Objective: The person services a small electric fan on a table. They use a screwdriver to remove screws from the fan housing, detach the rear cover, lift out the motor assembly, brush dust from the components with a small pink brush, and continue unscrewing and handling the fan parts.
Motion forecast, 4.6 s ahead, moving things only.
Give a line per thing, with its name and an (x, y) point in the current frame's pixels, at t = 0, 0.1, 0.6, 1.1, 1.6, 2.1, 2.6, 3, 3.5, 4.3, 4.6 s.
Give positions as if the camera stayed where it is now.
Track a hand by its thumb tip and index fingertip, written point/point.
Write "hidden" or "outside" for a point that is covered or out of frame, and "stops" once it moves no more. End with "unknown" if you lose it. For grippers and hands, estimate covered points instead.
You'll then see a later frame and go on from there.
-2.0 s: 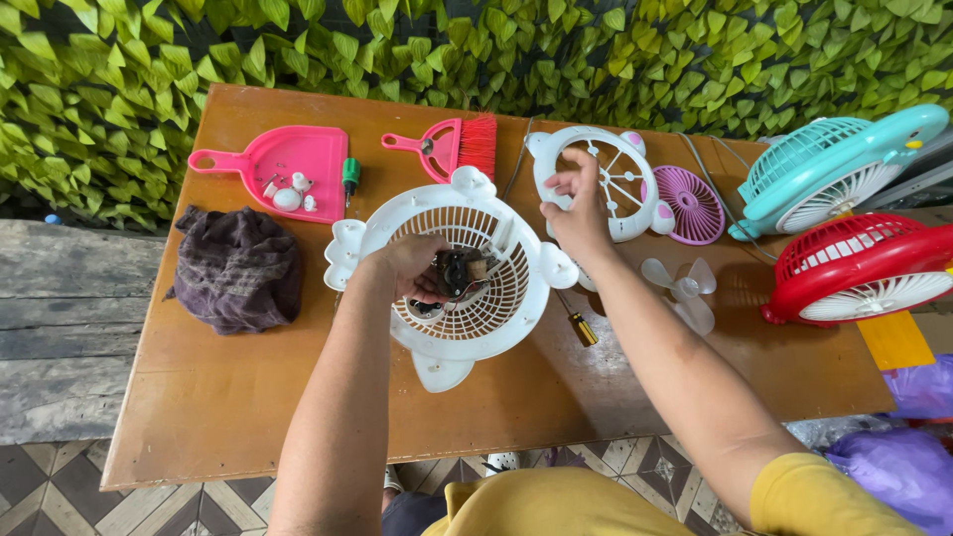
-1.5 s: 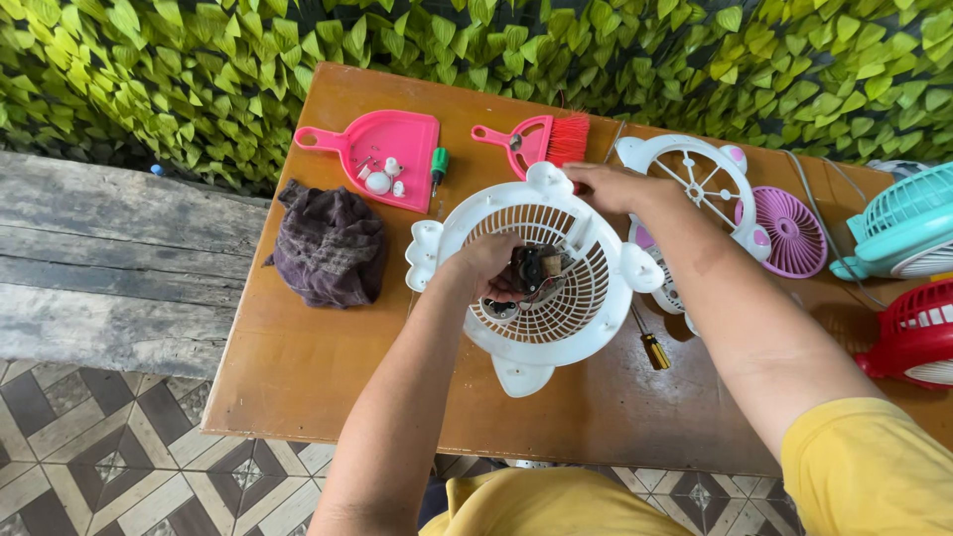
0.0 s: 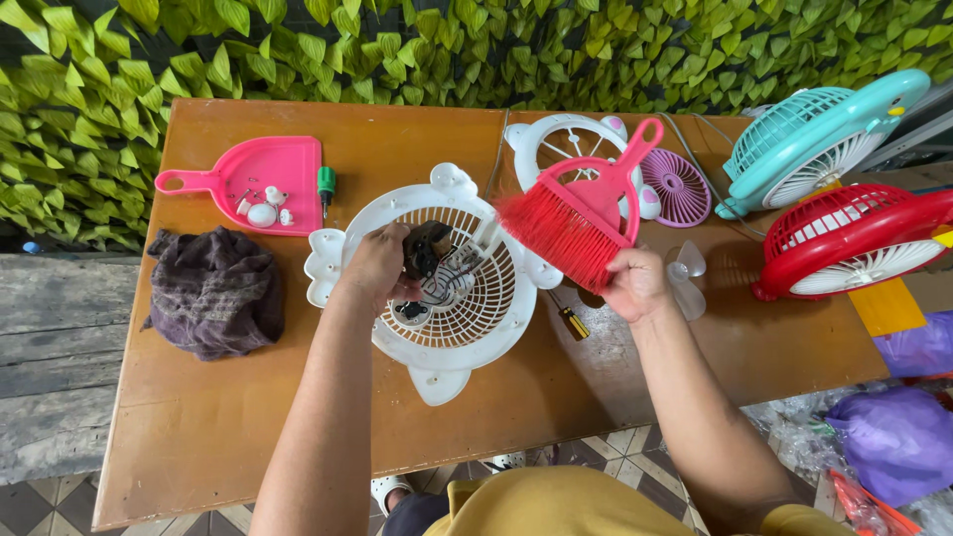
black fan motor: (424, 247) (423, 248) (425, 250) (427, 249) (421, 251) (418, 250) (414, 250) (424, 248) (419, 254) (409, 266) (408, 272)
small pink brush with red bristles: (581, 213) (564, 207) (553, 200) (530, 206) (498, 205) (485, 205) (483, 227) (534, 177) (487, 202) (477, 245) (472, 264)
right hand: (611, 258)/(592, 218) (615, 243)/(596, 211) (577, 239)/(578, 207) (547, 237)/(562, 227) (519, 242)/(521, 232) (506, 241)/(509, 238) (513, 249)/(512, 246) (543, 204)/(564, 219) (509, 235)/(517, 238) (508, 276)/(509, 272) (500, 296)/(519, 295)

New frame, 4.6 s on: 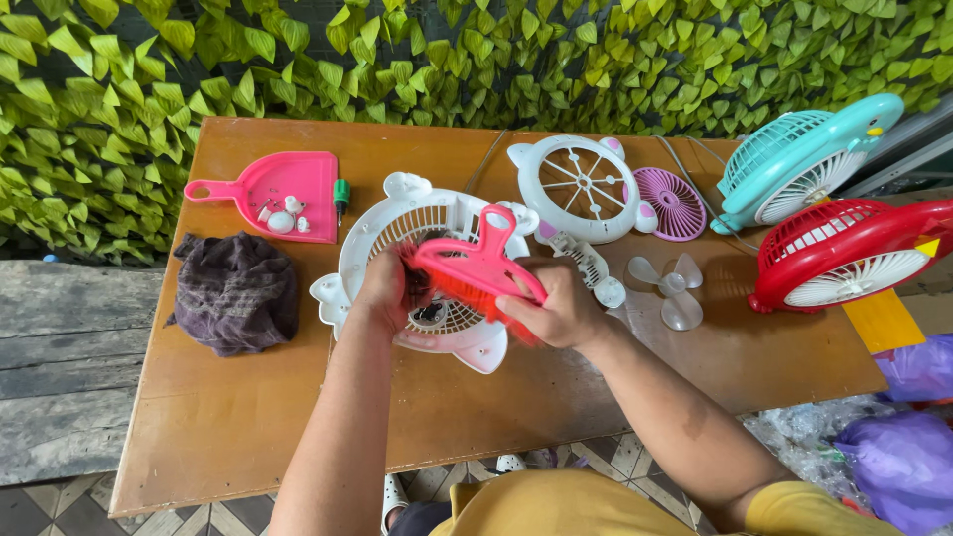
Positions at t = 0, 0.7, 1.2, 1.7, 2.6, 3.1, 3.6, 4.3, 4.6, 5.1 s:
black fan motor: (417, 280) (419, 276) (423, 265) (423, 265) (425, 268) (429, 264) (431, 266) (438, 272) (425, 266) (433, 260)
small pink brush with red bristles: (478, 274) (502, 259) (541, 203) (522, 214) (525, 209) (509, 224) (514, 226) (496, 231) (508, 236) (511, 229)
left hand: (407, 241)/(432, 251) (405, 240)/(425, 251) (397, 244)/(421, 247) (401, 238)/(429, 245) (404, 240)/(428, 250) (415, 238)/(436, 247) (419, 245)/(439, 240) (430, 263)/(436, 244) (410, 239)/(427, 232) (465, 277)/(422, 210)
right hand: (505, 299)/(524, 299) (531, 281)/(564, 286) (565, 230)/(581, 240) (544, 242)/(544, 237) (544, 240)/(556, 251) (532, 252)/(550, 262) (537, 254)/(541, 253) (519, 255)/(532, 264) (533, 262)/(556, 274) (534, 257)/(564, 270)

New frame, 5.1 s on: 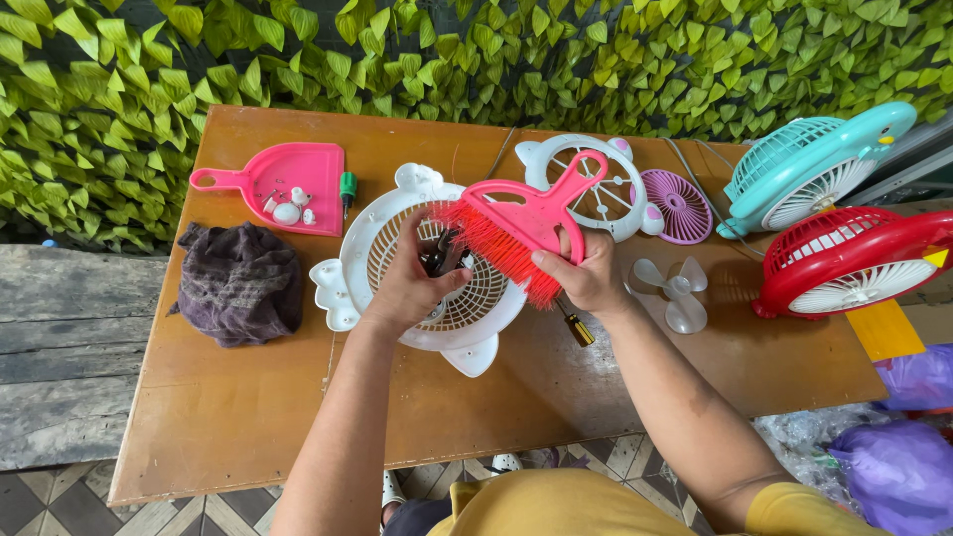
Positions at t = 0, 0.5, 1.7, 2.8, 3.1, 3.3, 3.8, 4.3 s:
black fan motor: (438, 255) (435, 255) (434, 247) (449, 239) (447, 240) (445, 238) (442, 234) (449, 239)
small pink brush with red bristles: (517, 226) (521, 233) (529, 223) (590, 227) (592, 243) (582, 242) (571, 248) (571, 248)
yellow and black screwdriver: (573, 323) (573, 323) (573, 323) (573, 323) (573, 323) (573, 323) (574, 316) (552, 202)
left hand: (469, 273)/(428, 204) (465, 282)/(399, 192) (454, 281)/(404, 200) (466, 266)/(428, 203) (464, 270)/(427, 203) (460, 270)/(424, 201) (458, 266)/(423, 197) (457, 268)/(437, 200)
right hand: (539, 255)/(569, 269) (548, 258)/(563, 267) (550, 250)/(566, 263) (601, 249)/(611, 232) (595, 257)/(609, 245) (590, 269)/(630, 234) (580, 334)/(591, 325) (564, 205)/(563, 198)

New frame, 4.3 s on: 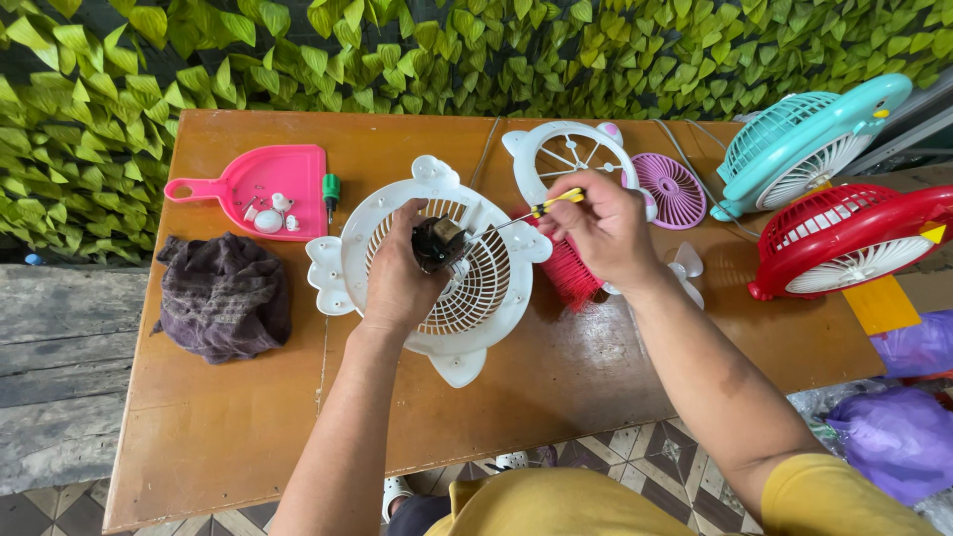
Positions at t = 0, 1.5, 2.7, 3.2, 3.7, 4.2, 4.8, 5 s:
black fan motor: (438, 243) (433, 237) (440, 243) (441, 246) (442, 251) (437, 247) (425, 237) (417, 233)
yellow and black screwdriver: (542, 208) (480, 194) (462, 214) (466, 188) (463, 188) (454, 183) (451, 163) (473, 145)
right hand: (556, 203)/(554, 195) (474, 198)/(478, 186) (455, 203)/(448, 188) (457, 185)/(477, 172) (454, 193)/(410, 159) (441, 186)/(390, 155) (428, 175)/(395, 141) (475, 137)/(459, 125)

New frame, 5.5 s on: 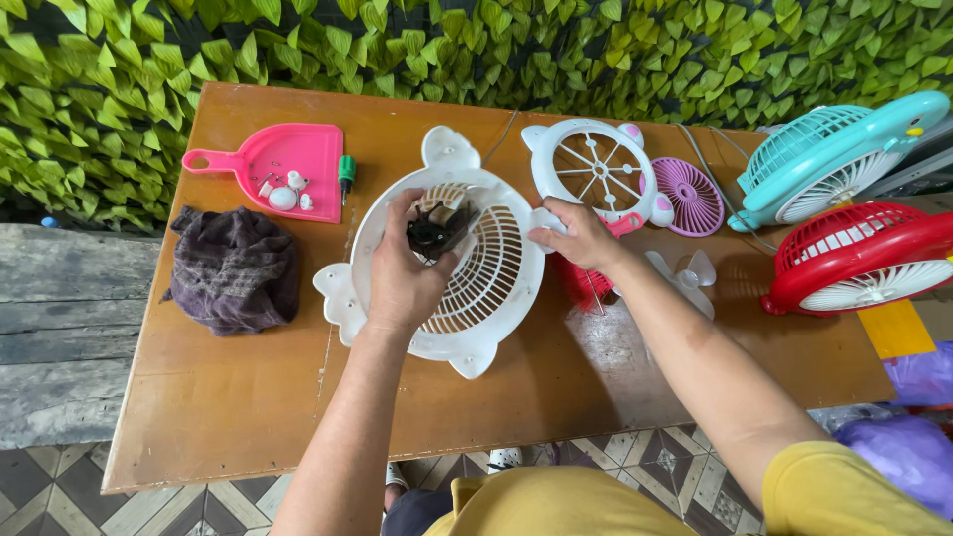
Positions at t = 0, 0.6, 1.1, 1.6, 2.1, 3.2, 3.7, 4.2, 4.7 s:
white fan rear housing with grille: (447, 264) (467, 259) (466, 250) stops
black fan motor: (436, 231) (459, 232) (454, 235) (451, 236) (457, 230) (467, 230) (472, 232) (474, 234) (486, 235)
left hand: (459, 256)/(422, 193) (455, 236)/(437, 209) (437, 217)/(453, 222) (427, 211)/(457, 230) (454, 241)/(436, 209) (467, 257)/(452, 217) (472, 262)/(458, 221) (479, 266)/(432, 191) (471, 261)/(441, 186)
right hand: (527, 237)/(525, 218) (547, 255)/(553, 239) (537, 243)/(544, 209) (468, 231)/(463, 218) (476, 231)/(469, 216) (482, 241)/(470, 205) (482, 246)/(474, 211) (493, 249)/(481, 214) (501, 245)/(485, 213)

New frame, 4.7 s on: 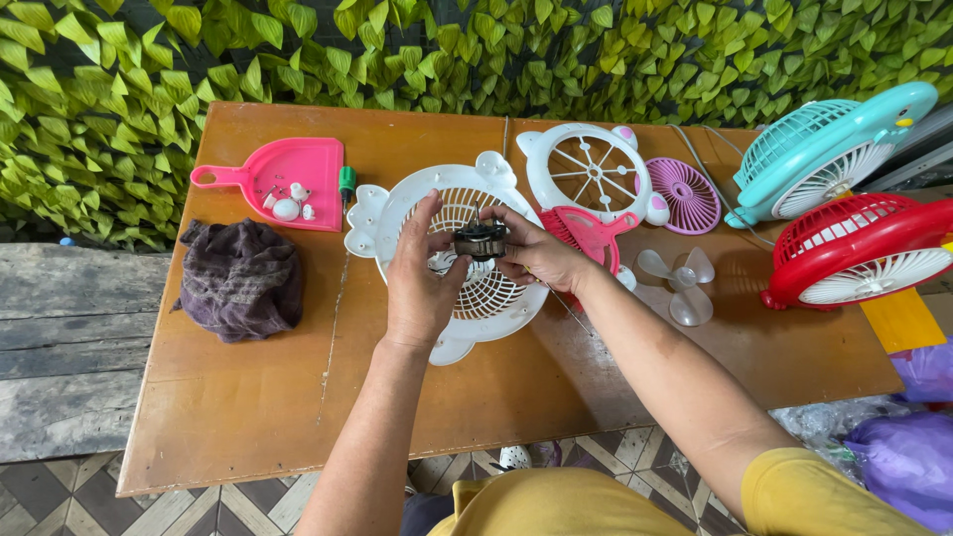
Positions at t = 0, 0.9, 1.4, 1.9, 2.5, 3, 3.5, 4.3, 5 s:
black fan motor: (479, 238) (475, 241) (471, 241) (468, 235) (469, 236) (459, 237) (469, 242) (464, 242) (463, 248)
yellow and black screwdriver: (570, 311) (570, 311) hidden hidden hidden hidden (537, 179) (540, 182) (528, 167)
left hand: (465, 264)/(433, 193) (480, 270)/(475, 230) (474, 261)/(463, 231) (475, 261)/(450, 211) (476, 258)/(426, 200) (478, 263)/(432, 207) (485, 271)/(444, 212) (480, 269)/(442, 210) (476, 274)/(438, 215)
right hand: (496, 248)/(479, 218) (491, 248)/(478, 221) (485, 252)/(474, 221) (487, 248)/(481, 218) (483, 255)/(479, 218) (473, 241)/(481, 234) (547, 155)/(555, 144) (541, 157)/(544, 141) (510, 186)/(483, 159)

